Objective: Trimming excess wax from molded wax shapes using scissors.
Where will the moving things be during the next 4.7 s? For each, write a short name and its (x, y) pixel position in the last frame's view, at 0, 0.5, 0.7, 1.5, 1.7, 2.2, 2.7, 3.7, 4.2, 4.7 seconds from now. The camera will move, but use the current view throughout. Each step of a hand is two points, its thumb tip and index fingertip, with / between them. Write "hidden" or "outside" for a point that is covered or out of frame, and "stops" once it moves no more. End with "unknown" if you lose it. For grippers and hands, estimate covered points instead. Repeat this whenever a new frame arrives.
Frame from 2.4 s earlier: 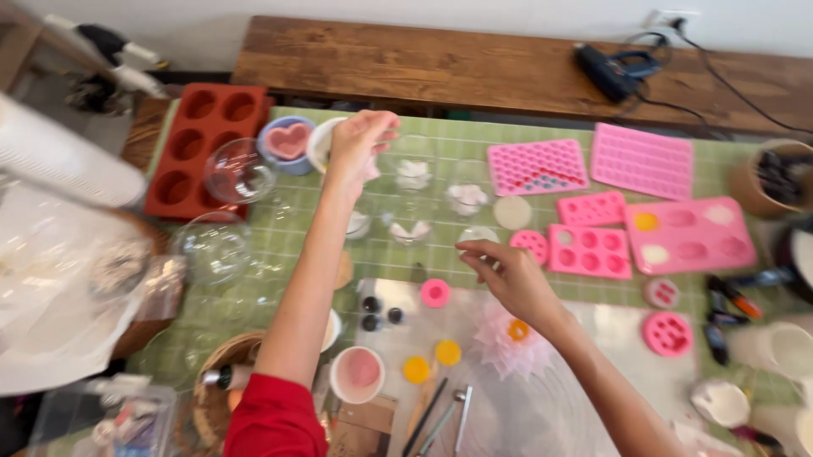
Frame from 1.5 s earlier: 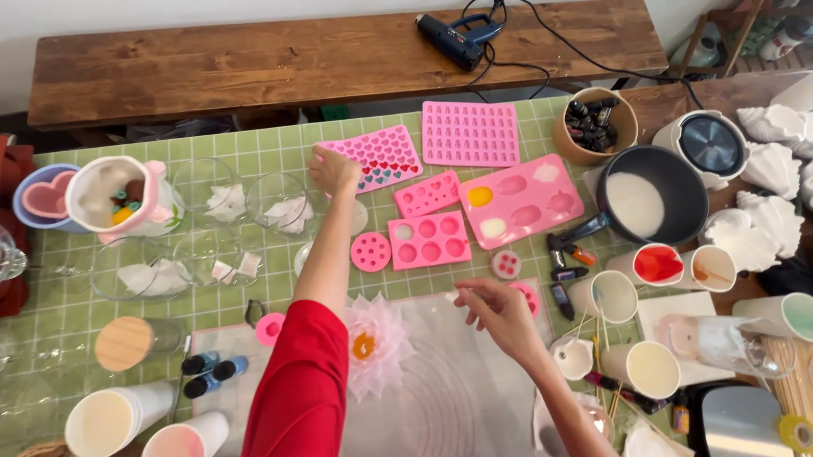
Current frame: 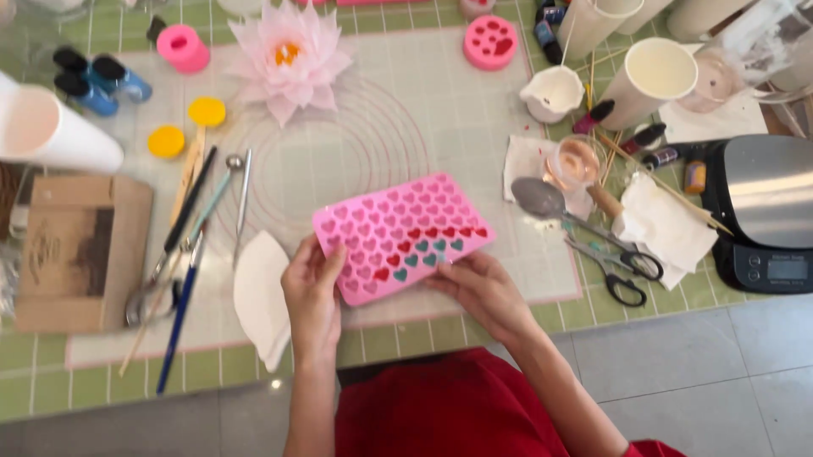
red wax heart: (481, 232) (481, 232) (481, 232) (481, 232) (478, 236) (470, 246) (465, 243) (466, 249) (471, 256) (543, 281)
left hand: (340, 250)/(333, 231) (371, 244)/(351, 215) (440, 259)/(444, 242) (459, 267)/(462, 259) (476, 265)/(481, 254) (472, 266)/(476, 246) (475, 264)/(465, 250) (463, 267)/(466, 253) (472, 273)/(473, 265) (545, 298)/(544, 288)
right hand: (449, 265)/(433, 252) (458, 257)/(439, 258) (454, 259)/(438, 254) (480, 252)/(470, 252) (484, 249)/(471, 249) (486, 249)/(473, 255) (490, 248)/(476, 250) (480, 268)/(474, 251) (484, 275)/(483, 268) (554, 298)/(556, 293)

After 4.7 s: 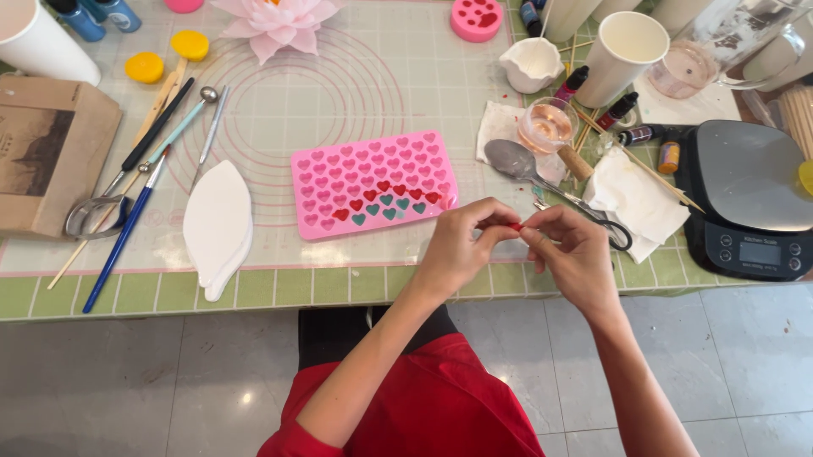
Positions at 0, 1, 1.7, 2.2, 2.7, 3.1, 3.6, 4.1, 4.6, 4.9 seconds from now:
black-handled scissors: (589, 232) (594, 241) (563, 240) (562, 242) (573, 242) (614, 248) (608, 248) stops
red wax heart: (517, 226) (515, 205) (519, 209) (517, 211) (517, 209) (508, 207) (491, 200) (389, 212) (400, 229) (406, 239)
left hand: (515, 230)/(514, 221) (512, 212)/(514, 197) (514, 218)/(518, 204) (512, 216)/(516, 206) (513, 215)/(514, 203) (506, 213)/(507, 203) (481, 200)/(491, 187) (395, 221)/(395, 202) (414, 252)/(407, 244) (408, 244)/(401, 233)
right hand: (525, 233)/(527, 229) (596, 258)/(613, 249) (537, 268)/(568, 238) (532, 267)/(578, 263) (547, 254)/(589, 263) (592, 268)/(627, 250) (600, 278)/(619, 236) (529, 218)/(523, 193) (454, 200)/(454, 173) (433, 196)/(442, 178)

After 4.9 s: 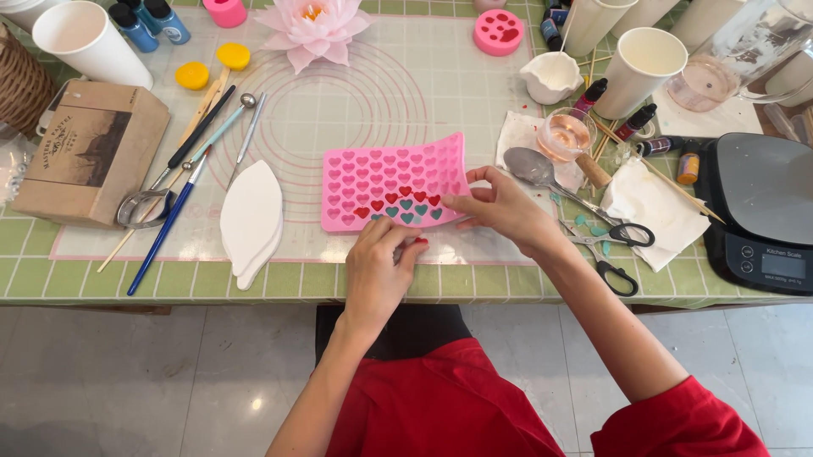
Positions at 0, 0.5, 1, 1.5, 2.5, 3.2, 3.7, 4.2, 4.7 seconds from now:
pink silicone heart mold: (395, 185) (399, 171) (399, 163) (402, 174) stops
black-handled scissors: (606, 253) (606, 253) (606, 253) (606, 253) (606, 250) (614, 259) (581, 249) (593, 257) (626, 273)
teal wax heart: (436, 213) (438, 196) (430, 189) (458, 192) (525, 221) (519, 208) (535, 217) (546, 223) (579, 230)
left hand: (422, 245)/(415, 235) (437, 204)/(438, 189) (435, 198)/(435, 183) (447, 197)/(454, 176) (514, 224)/(528, 209) (508, 212)/(513, 205) (528, 221)/(530, 211) (537, 227)/(538, 221) (569, 232)/(570, 228)
right hand: (447, 200)/(456, 185) (454, 194)/(465, 160) (455, 187)/(466, 155) (486, 198)/(477, 170) (605, 261)/(619, 232) (618, 276)/(622, 262) (568, 277)/(594, 254) (581, 278)/(611, 265) (610, 288)/(647, 285)

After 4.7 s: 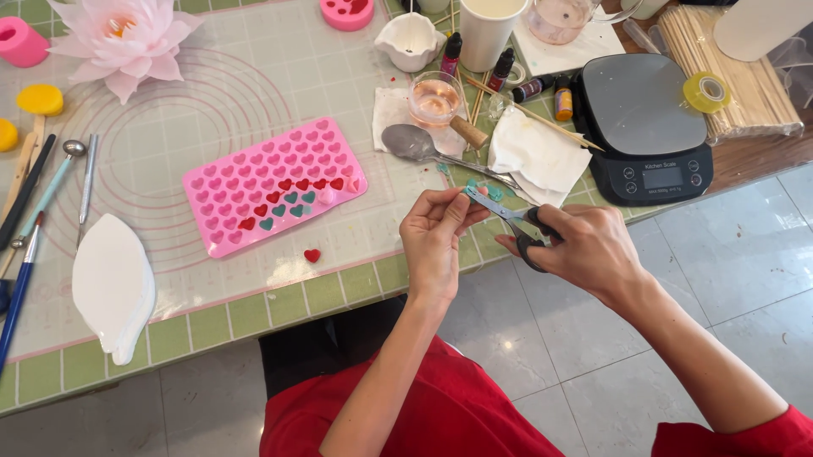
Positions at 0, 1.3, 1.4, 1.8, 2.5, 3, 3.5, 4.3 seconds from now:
black-handled scissors: (518, 225) (528, 226) (530, 227) (543, 223) (524, 219) (505, 203) (494, 190) (505, 196)
teal wax heart: (471, 193) (483, 204) (483, 205) (478, 196) (472, 200) (416, 204) (440, 213) (449, 218)
left hand: (462, 197)/(462, 192) (471, 200)/(482, 199) (471, 201)/(482, 201) (465, 202)/(475, 187) (460, 198)/(467, 189) (416, 215)/(415, 193) (442, 225)/(440, 188) (458, 230)/(451, 213)
right hand: (513, 242)/(545, 229) (530, 241)/(555, 235) (525, 239)/(558, 240) (523, 241)/(568, 254) (508, 231)/(545, 245) (488, 221)/(523, 237) (472, 214)/(457, 210) (476, 216)/(481, 221)

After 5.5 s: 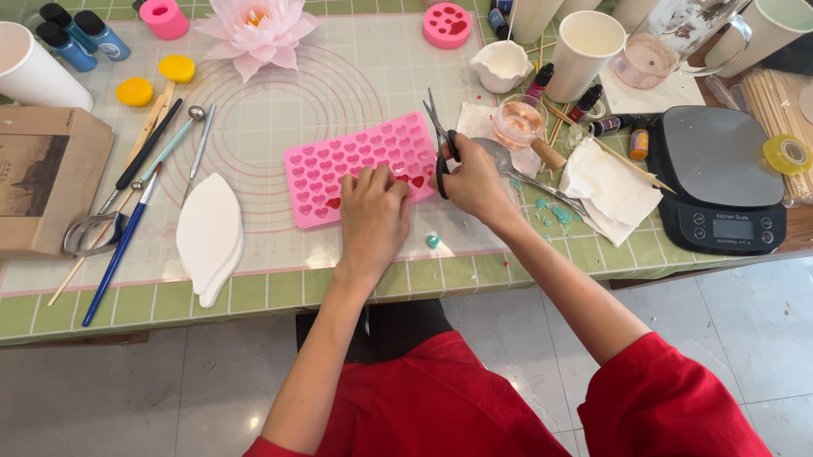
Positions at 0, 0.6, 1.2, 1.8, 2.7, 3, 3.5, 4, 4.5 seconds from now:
black-handled scissors: (442, 146) (466, 139) (444, 155) (444, 154) (428, 147) (429, 148) (428, 144) (431, 147) (495, 216)
teal wax heart: (393, 194) (393, 194) (393, 194) (393, 194) (393, 194) (388, 177) (380, 176) (362, 170) (420, 200)
left hand: (406, 201)/(405, 193) (393, 221)/(381, 188) (408, 205)/(397, 203) (411, 210)/(410, 193) (386, 188)/(383, 178) (390, 187)/(383, 170) (395, 183)/(384, 160) (370, 176)/(365, 160) (406, 204)/(413, 188)
right hand: (430, 179)/(451, 163) (432, 154)/(451, 139) (418, 180)/(428, 170) (425, 181)/(428, 175) (400, 174)/(413, 163) (402, 175)/(412, 159) (404, 171)/(415, 158) (404, 170)/(411, 155) (474, 242)/(482, 226)

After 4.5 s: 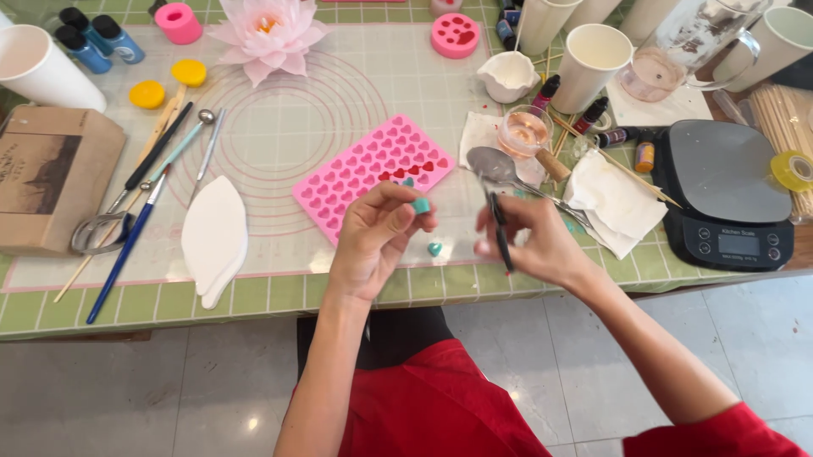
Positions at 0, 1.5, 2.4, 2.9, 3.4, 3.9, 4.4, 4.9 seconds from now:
black-handled scissors: (497, 222) (585, 267) (643, 249) (621, 229) (627, 233) (609, 247) (580, 260) (575, 262)
teal wax heart: (420, 206) (595, 228) (597, 229) (585, 233) (585, 228) (582, 222) (583, 210) (583, 218)
left hand: (407, 210)/(415, 194) (544, 226)/(547, 204) (555, 238)/(557, 210) (562, 242)/(561, 220) (562, 240)/(564, 218) (541, 231)/(549, 217) (535, 229)/(534, 215) (539, 235)/(540, 222)
right hand: (475, 248)/(484, 232) (592, 290)/(624, 283) (640, 248)/(612, 288) (574, 240)/(560, 244) (574, 234)/(557, 237) (568, 249)/(585, 271) (563, 283)/(583, 282) (558, 291)/(605, 296)

